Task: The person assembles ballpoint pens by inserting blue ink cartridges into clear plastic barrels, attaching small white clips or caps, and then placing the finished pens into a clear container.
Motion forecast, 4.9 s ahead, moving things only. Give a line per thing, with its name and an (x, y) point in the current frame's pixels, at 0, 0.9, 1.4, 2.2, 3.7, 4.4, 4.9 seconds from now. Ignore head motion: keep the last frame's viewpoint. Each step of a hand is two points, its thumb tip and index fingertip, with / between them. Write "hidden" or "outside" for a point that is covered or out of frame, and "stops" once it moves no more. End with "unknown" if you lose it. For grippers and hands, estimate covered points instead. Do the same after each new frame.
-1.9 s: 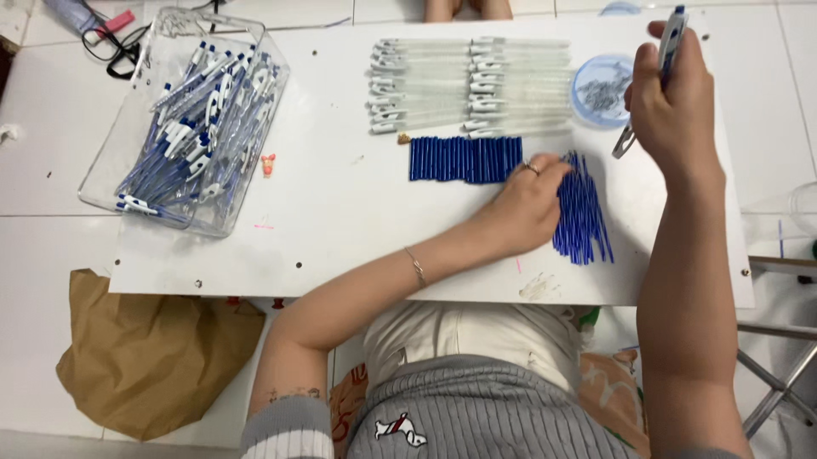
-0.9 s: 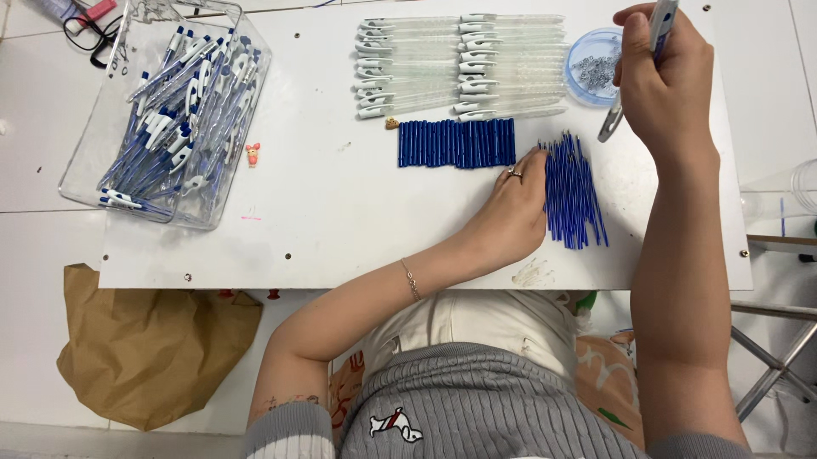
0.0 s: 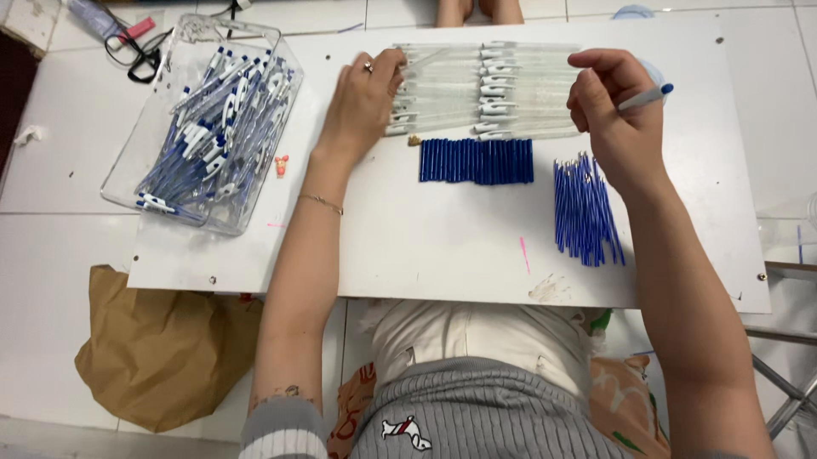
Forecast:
blue and white ballpoint pen: (642, 99) (611, 107) (603, 107) (591, 111) (566, 124) stops
clear pen barrel with white clip: (428, 56) (436, 65) (442, 66) (443, 66) hidden hidden hidden
bunch of ballpoint pens: hidden hidden hidden hidden (224, 88) (256, 112) (284, 133)
left hand: (397, 76)/(401, 64) (420, 78)/(424, 84) (412, 79)/(426, 78) (407, 93)/(440, 80) (228, 96)/(205, 99) unknown
right hand: (583, 70)/(571, 64) (561, 88)/(554, 77) (556, 92)/(548, 82) (549, 96)/(539, 94) (531, 109)/(523, 107) stops

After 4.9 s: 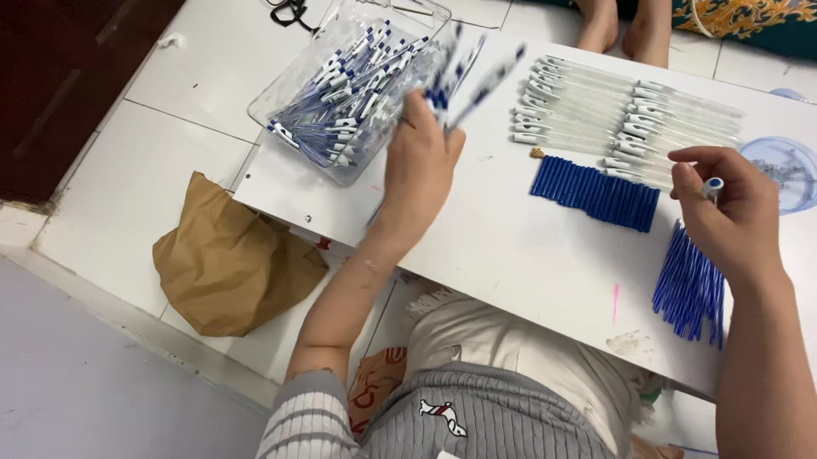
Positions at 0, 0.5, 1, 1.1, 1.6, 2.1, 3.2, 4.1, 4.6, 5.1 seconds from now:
blue and white ballpoint pen: (710, 189) (700, 193) (782, 206) (811, 212) (766, 230) (696, 245) (665, 191) (645, 217) (646, 208) (753, 224)
bunch of ballpoint pens: (434, 108) (420, 150) (410, 165) stops
clear pen with white clip: hidden hidden (606, 33) (644, 40) (681, 152) (672, 155) (622, 111) (612, 116) (607, 148) (675, 167)
blue pen plunger: hidden hidden hidden hidden (737, 114) (724, 121) hidden (629, 224) (635, 214) hidden
left hand: (446, 129)/(423, 99) (452, 141)/(417, 113) (607, 44)/(636, 49) (636, 72)/(661, 72) (662, 163)/(695, 176) (647, 168)/(679, 178) (613, 128)/(627, 115) (618, 121)/(619, 91) (607, 142)/(608, 89) (649, 167)/(637, 160)
right hand: (680, 165)/(673, 161) (672, 170)/(665, 166) outside/(710, 165) (814, 160)/(734, 170) (709, 182)/(723, 184) (679, 178)/(686, 192) (653, 174)/(662, 171) (625, 243)/(639, 216) (631, 228)/(646, 205) (703, 169)/(704, 161)

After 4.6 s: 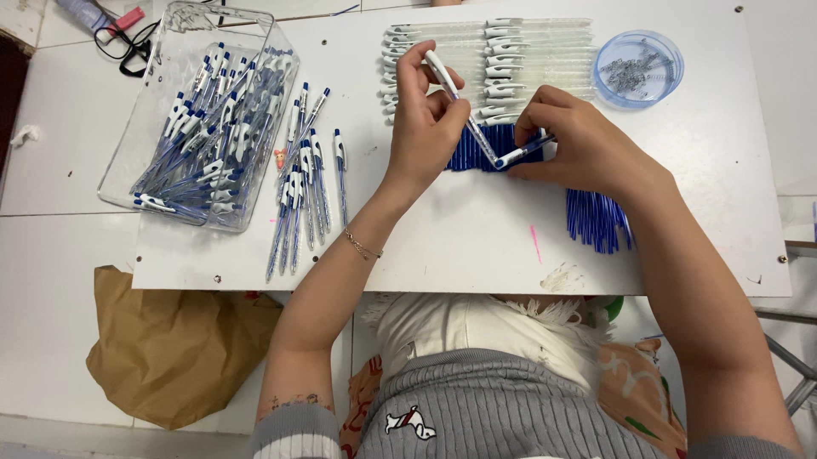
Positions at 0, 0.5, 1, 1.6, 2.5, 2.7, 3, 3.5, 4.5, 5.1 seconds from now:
blue and white ballpoint pen: (523, 150) (606, 138) (793, 66) (720, 34) (675, 66) (645, 97) (675, 74) (655, 80) (673, 96) (635, 129)
clear pen with white clip: (462, 107) (527, 105) (726, 47) (680, 92) (592, 96) (499, 93) (428, 65) (432, 64) hidden hidden
blue ink refill: hidden hidden (551, 110) (559, 139) hidden hidden hidden hidden hidden hidden
clear pen with white clip: hidden hidden hidden hidden hidden hidden hidden hidden (341, 139) (529, 96)
left hand: (459, 102)/(439, 50) (505, 113)/(498, 107) (523, 139)/(533, 158) (541, 180)/(554, 169) (567, 142)/(555, 128) (507, 100)/(511, 98) (367, 82)/(387, 79) (374, 90)/(387, 81) (342, 164)/(339, 159) (527, 109)/(550, 74)
right hand: (519, 174)/(521, 147) (547, 100)/(545, 92) outside/(755, 14) (657, 36)/(659, 60) (589, 57)/(633, 38) (569, 75)/(616, 51) (597, 52)/(634, 30) (578, 62)/(611, 36) (624, 47)/(590, 58) (571, 91)/(574, 88)

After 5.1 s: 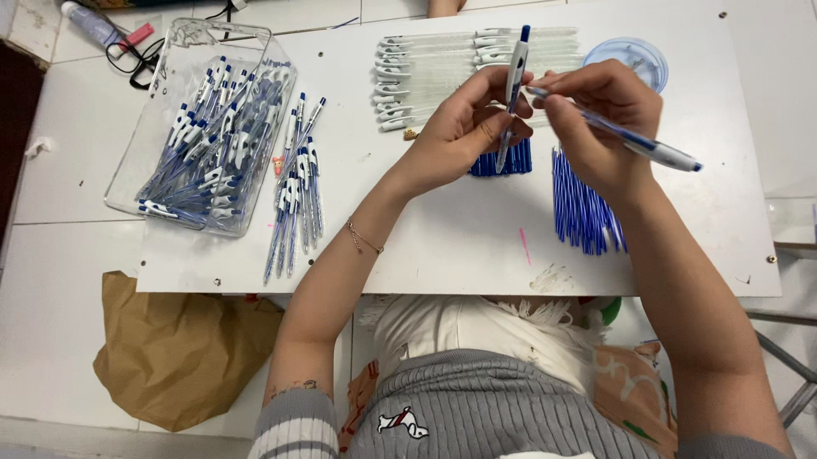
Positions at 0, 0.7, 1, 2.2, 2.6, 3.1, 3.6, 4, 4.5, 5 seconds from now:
blue and white ballpoint pen: (613, 129) (640, 83) (683, 73) (534, 120) (526, 123) (563, 121) (738, 79) (630, 91) (636, 36) (634, 37)
clear pen with white clip: (512, 99) (520, 124) (526, 129) (450, 122) (446, 121) (492, 104) (663, 41) (595, 73) (640, 53) (576, 83)
blue ink refill: hidden hidden hidden hidden hidden hidden (538, 119) (531, 121) (556, 190) (537, 177)
blue pen plunger: (525, 32) (550, 67) (563, 82) (529, 145) (529, 150) (524, 150) hidden hidden hidden hidden
left hand: (510, 111)/(530, 78) (512, 138)/(531, 107) (513, 147)/(539, 117) (454, 112)/(482, 75) (455, 101)/(469, 82) (464, 96)/(465, 74) (513, 143)/(527, 158) (516, 140)/(530, 153) (549, 192)/(559, 188) (554, 204)/(535, 175)
right hand: (550, 94)/(554, 90) (553, 74)/(541, 63) (570, 58)/(565, 71) (520, 128)/(528, 116) (519, 131)/(519, 115) (507, 138)/(505, 97) (691, 19)/(656, 42) (563, 66)/(561, 83) (610, 51)/(633, 74) (583, 51)/(571, 43)

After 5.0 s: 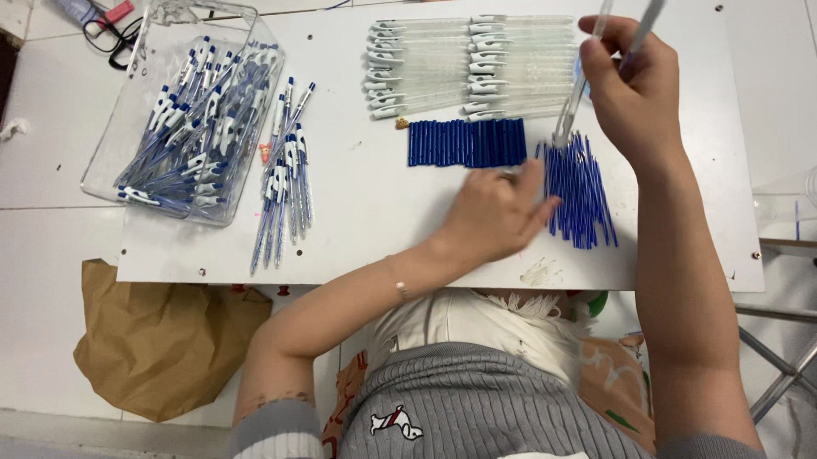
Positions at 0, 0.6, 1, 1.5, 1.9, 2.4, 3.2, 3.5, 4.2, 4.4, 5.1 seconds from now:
blue and white ballpoint pen: (642, 31) (597, 146) (616, 115) (595, 123) (515, 205) (525, 205) (622, 159) (639, 137) (588, 158) (581, 160) (704, 57)
clear pen with white clip: (581, 77) (510, 95) (423, 73) (428, 74) hidden hidden hidden hidden hidden hidden hidden
blue ink refill: (539, 172) (529, 188) (529, 188) (529, 188) (516, 201) (520, 199) (528, 195) (528, 195) hidden hidden hidden
clear pen with white clip: hidden hidden hidden hidden hidden hidden (279, 137) (329, 133) (508, 118) (504, 118) (516, 143)
blue pen plunger: hidden hidden hidden hidden hidden hidden hidden hidden (520, 51) (513, 53) (574, 88)
left hand: (554, 199)/(535, 169) (509, 102)/(511, 90) (378, 112)/(406, 72) (387, 116)/(406, 79) (320, 167)/(302, 159) (302, 186)/(284, 179) (288, 180)/(272, 153) (369, 96)/(378, 89) (526, 131)/(518, 97) (523, 132)/(513, 106) (508, 169)/(547, 100)
right hand: (590, 42)/(577, 34) (526, 89)/(558, 83) (578, 53)/(596, 50) (549, 76)/(555, 78) (538, 207)/(506, 208) (536, 212)/(526, 213) (551, 135)/(524, 157) (634, 92)/(546, 128) (526, 126)/(547, 119) (518, 129)/(537, 124) (599, 44)/(597, 72)

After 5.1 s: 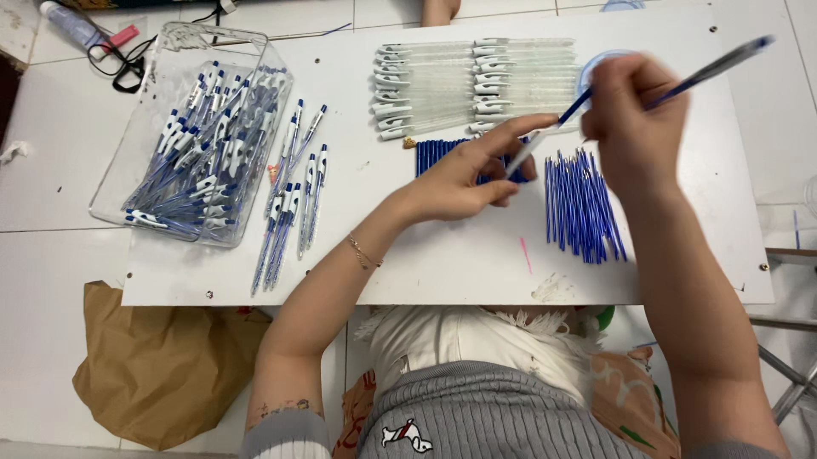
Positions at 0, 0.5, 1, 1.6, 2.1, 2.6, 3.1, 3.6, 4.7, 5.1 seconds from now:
blue and white ballpoint pen: (702, 74) (542, 114) (534, 117) (609, 89) (740, 60) (635, 75) (670, 40) (655, 42) (519, 211) (525, 206)
clear pen with white clip: (521, 158) (446, 151) (447, 141) (544, 95) (642, 79) (608, 106) (658, 80) (610, 82) (413, 81) (416, 83)
blue ink refill: hidden hidden hidden hidden (538, 137) (538, 129) (551, 201) (557, 201) (528, 218) (536, 206)
blue pen plunger: (576, 105) (534, 154) (534, 160) (532, 160) hidden hidden hidden hidden hidden hidden
left hand: (513, 183)/(551, 117) (466, 92)/(479, 95) (440, 82)/(450, 88) (497, 124)/(507, 107) (520, 148)/(541, 155) (520, 147)/(540, 133) (571, 209)/(549, 212) (576, 208)/(563, 196) (373, 85)/(382, 87) (382, 94)/(379, 94)
right hand: (599, 63)/(598, 89) (522, 128)/(544, 132) (524, 125)/(545, 134) (545, 100)/(544, 88) (693, 40)/(654, 60) (564, 86)/(571, 104) (639, 62)/(645, 96) (613, 51)/(613, 61) (510, 226)/(523, 237) (517, 222)/(568, 222)

